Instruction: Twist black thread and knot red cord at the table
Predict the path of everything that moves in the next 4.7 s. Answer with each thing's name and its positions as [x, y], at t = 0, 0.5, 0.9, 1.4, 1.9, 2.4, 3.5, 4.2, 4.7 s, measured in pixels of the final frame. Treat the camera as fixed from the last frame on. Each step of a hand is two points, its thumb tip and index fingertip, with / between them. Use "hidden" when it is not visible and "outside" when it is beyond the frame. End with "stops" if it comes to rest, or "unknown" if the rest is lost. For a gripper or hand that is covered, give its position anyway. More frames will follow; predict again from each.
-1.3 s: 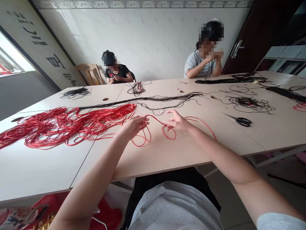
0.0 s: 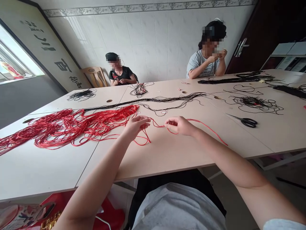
red satin cord: [155, 125] [161, 133] [160, 132] [161, 133] [160, 132] [155, 130] stops
left hand: [149, 120]/[148, 119] [161, 131]/[161, 130] [160, 130]/[160, 129] [161, 132]/[161, 130] [158, 130]/[156, 126] [154, 126]/[151, 124] [154, 126]/[153, 125] [154, 127]/[153, 126] [152, 126]/[152, 124]
right hand: [166, 126]/[167, 128] [164, 128]/[164, 131] [163, 129]/[163, 132] [163, 131]/[164, 133] [171, 124]/[173, 130] [194, 111]/[193, 108] [187, 114]/[184, 107] [172, 111]/[166, 111] [180, 118]/[177, 118]

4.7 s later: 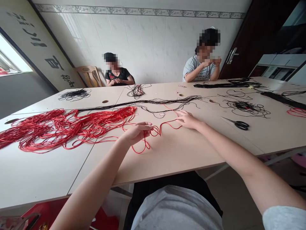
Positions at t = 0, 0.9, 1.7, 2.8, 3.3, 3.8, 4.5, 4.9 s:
red satin cord: [156, 131] [155, 131] [154, 131] [148, 136] [151, 141] stops
black braided thread: [157, 114] [157, 114] [165, 124] [161, 117] [159, 129] [158, 129] [154, 128] [153, 127]
left hand: [152, 128]/[151, 126] [151, 127]/[151, 125] [151, 128]/[150, 126] [150, 136]/[148, 130] [157, 131]/[162, 127] [161, 136]/[162, 142] [164, 143]/[165, 148] [163, 143]/[165, 148]
right hand: [178, 121]/[175, 121] [184, 145]/[178, 141] [182, 121]/[182, 123] [155, 109]/[155, 110] [166, 130]/[166, 129] [171, 136]/[169, 135] [172, 143]/[168, 142] [172, 144]/[167, 142]

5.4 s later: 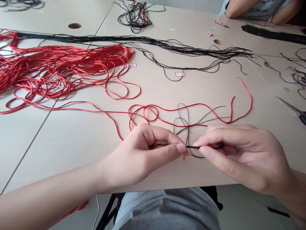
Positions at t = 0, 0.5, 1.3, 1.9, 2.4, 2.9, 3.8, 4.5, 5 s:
black braided thread: [193, 147] [192, 148] [193, 148] [193, 148] [192, 150] [189, 151] [189, 150] [188, 141] [188, 141]
left hand: [189, 150]/[189, 161] [188, 149]/[186, 163] [187, 148]/[186, 167] [188, 150]/[186, 166] [189, 153]/[189, 170] [183, 147]/[189, 164] [182, 148]/[186, 166] [175, 140]/[179, 151] [175, 141]/[173, 153]
right hand: [203, 153]/[198, 156] [200, 150]/[204, 162] [200, 149]/[203, 162] [197, 154]/[193, 156] [196, 153]/[194, 154] [197, 154]/[195, 156] [196, 153]/[194, 154] [200, 145]/[199, 152] [203, 146]/[210, 156]

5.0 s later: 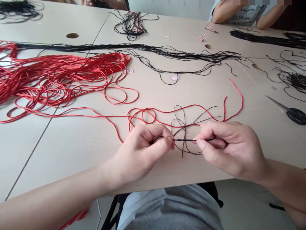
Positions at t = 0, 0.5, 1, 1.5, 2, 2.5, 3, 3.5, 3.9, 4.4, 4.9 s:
black braided thread: [184, 140] [184, 140] [184, 140] [184, 140] [185, 141] [185, 144] [183, 147] [183, 148] [183, 150] [183, 147] [183, 146]
left hand: [172, 140]/[171, 151] [170, 141]/[171, 152] [171, 141]/[172, 153] [168, 140]/[173, 153] [174, 151]/[180, 140] [175, 150]/[179, 148] [178, 149]/[179, 155] [181, 152]/[182, 155] [182, 152]/[185, 159] [181, 149]/[184, 156] [181, 148]/[183, 154]
right hand: [199, 144]/[205, 153] [199, 143]/[204, 152] [199, 145]/[205, 154] [199, 144]/[204, 152] [196, 141]/[197, 150] [191, 142]/[195, 153] [188, 152]/[190, 148] [187, 152]/[190, 153] [187, 154]/[193, 156] [188, 150]/[192, 152] [187, 150]/[190, 152]

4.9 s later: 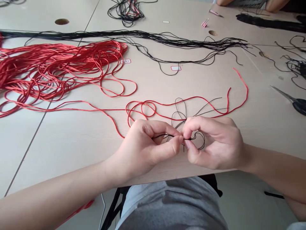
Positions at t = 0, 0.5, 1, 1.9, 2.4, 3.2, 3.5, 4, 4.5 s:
black braided thread: [184, 139] [183, 127] [183, 128] [184, 129] [183, 129] [184, 128] [183, 129] [184, 134] [183, 134]
left hand: [183, 142]/[184, 147] [178, 130]/[181, 134] [177, 128]/[174, 137] [175, 128]/[174, 143] [176, 128]/[171, 143] [179, 130]/[176, 133] [177, 131]/[174, 137] [181, 140]/[181, 141] [177, 138]/[177, 147]
right hand: [189, 143]/[192, 146] [187, 139]/[185, 133] [194, 130]/[197, 140] [193, 128]/[197, 139] [192, 129]/[196, 139] [196, 133]/[193, 137] [192, 137]/[188, 130] [192, 137]/[190, 136] [192, 137]/[192, 137]

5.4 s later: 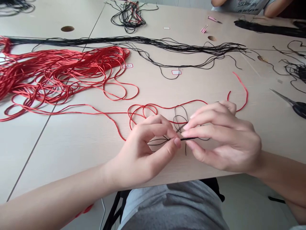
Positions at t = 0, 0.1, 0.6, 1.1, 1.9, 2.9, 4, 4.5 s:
left hand: [179, 142]/[182, 150] [179, 144]/[183, 150] [180, 148]/[181, 157] [179, 146]/[181, 155] [182, 145]/[183, 154] [181, 144]/[183, 152] [183, 145]/[185, 154] [180, 141]/[182, 150]
right hand: [189, 136]/[189, 142] [187, 136]/[189, 143] [190, 139]/[186, 146] [189, 144]/[193, 148] [188, 141]/[190, 148] [188, 138]/[189, 145] [188, 144]/[194, 151] [187, 137]/[189, 143]

